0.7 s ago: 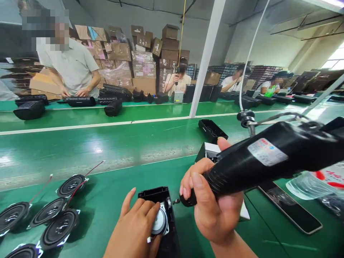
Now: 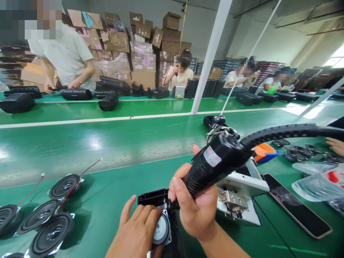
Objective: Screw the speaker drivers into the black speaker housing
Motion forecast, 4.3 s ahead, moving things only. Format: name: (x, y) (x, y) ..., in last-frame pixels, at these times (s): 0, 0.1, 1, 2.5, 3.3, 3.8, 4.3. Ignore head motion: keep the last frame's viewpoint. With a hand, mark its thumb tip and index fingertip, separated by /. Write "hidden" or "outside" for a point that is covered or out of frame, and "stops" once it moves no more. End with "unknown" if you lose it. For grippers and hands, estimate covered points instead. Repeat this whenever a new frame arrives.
black electric screwdriver: (212, 163) (211, 164) (194, 170) hidden outside (272, 213) (259, 215)
round speaker driver with red wire: (159, 229) (159, 228) (160, 226) (165, 225) (173, 225) stops
left hand: (150, 239)/(165, 213) (150, 238)/(166, 211) (151, 239)/(165, 215) (160, 229)/(173, 213) (168, 236)/(179, 215) (168, 236)/(179, 220) (169, 236)/(179, 220)
right hand: (173, 179)/(177, 181) (172, 179)/(178, 182) (163, 188)/(176, 182) (320, 185)/outside (266, 236)/(293, 190) (206, 216)/(203, 226) (199, 219)/(223, 184)

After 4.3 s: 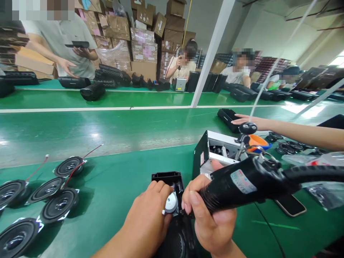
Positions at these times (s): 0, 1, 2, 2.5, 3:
black electric screwdriver: (242, 185) (307, 209) (293, 212) (267, 199) (248, 196)
left hand: (164, 210)/(173, 198) (174, 216)/(185, 220) (164, 222)/(184, 199) (163, 220)/(188, 199) (165, 218)/(188, 202)
right hand: (191, 190)/(214, 162) (237, 201)/(265, 168) (226, 205)/(254, 174) (208, 194)/(235, 165) (194, 198)/(213, 171)

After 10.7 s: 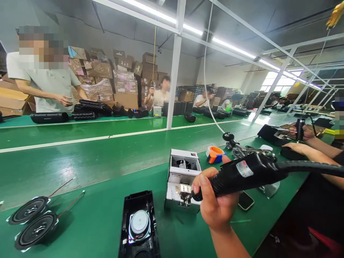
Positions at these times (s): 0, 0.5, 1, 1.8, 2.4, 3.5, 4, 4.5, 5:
black electric screwdriver: (239, 175) (212, 171) (202, 180) (183, 194) (177, 197) (161, 206) (219, 163) (218, 199) (206, 211)
round speaker driver with red wire: hidden hidden outside outside outside hidden (146, 256) (149, 252) (149, 254)
right hand: (202, 174)/(222, 156) (185, 176)/(192, 175) (180, 186)/(188, 174) (152, 215)/(153, 207) (147, 216)/(162, 183) (135, 235)/(146, 213) (190, 170)/(203, 160) (183, 210)/(198, 179) (170, 222)/(186, 188)

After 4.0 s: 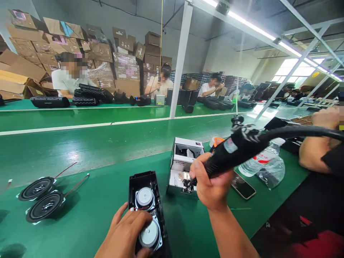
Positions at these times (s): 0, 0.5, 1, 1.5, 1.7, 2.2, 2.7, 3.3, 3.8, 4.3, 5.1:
black electric screwdriver: (231, 152) (233, 188) (216, 199) (208, 203) (206, 209) (189, 213) (261, 161) (230, 169) (276, 206) (204, 175) (178, 175)
black speaker housing: (147, 215) (147, 215) (147, 215) (147, 215) (147, 215) (147, 215) (147, 215) (150, 219) (119, 238) (145, 238) (143, 235)
round speaker driver with red wire: (145, 198) (145, 198) (145, 198) (145, 198) (145, 198) (145, 198) (145, 198) (122, 224) (100, 251) (143, 256) (141, 257)
round speaker driver with red wire: (149, 233) (152, 230) (151, 231) (152, 231) (152, 230) (150, 230) (151, 232) (153, 236) (137, 223) (145, 226) (145, 225)
left hand: (135, 249)/(151, 225) (142, 249)/(152, 228) (142, 249)/(154, 226) (144, 247)/(155, 228) (147, 242)/(156, 229) (143, 239)/(156, 227) unknown
right hand: (197, 158)/(212, 148) (191, 197)/(208, 167) (176, 208)/(193, 175) (169, 215)/(185, 181) (165, 222)/(174, 197) (152, 231)/(160, 208) (209, 162)/(238, 141) (198, 175)/(210, 160) (227, 199)/(251, 165) (166, 186)/(180, 164) (151, 188)/(159, 187)

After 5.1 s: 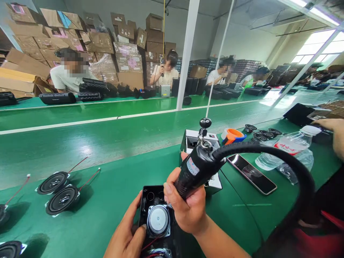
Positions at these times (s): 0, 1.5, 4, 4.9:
black electric screwdriver: (193, 172) (262, 146) (219, 196) (268, 182)
round speaker driver with red wire: (158, 219) hidden (155, 214) (155, 211)
right hand: (165, 185)/(173, 185) (212, 157)/(227, 146) (184, 201)/(195, 178) (218, 185)/(240, 153)

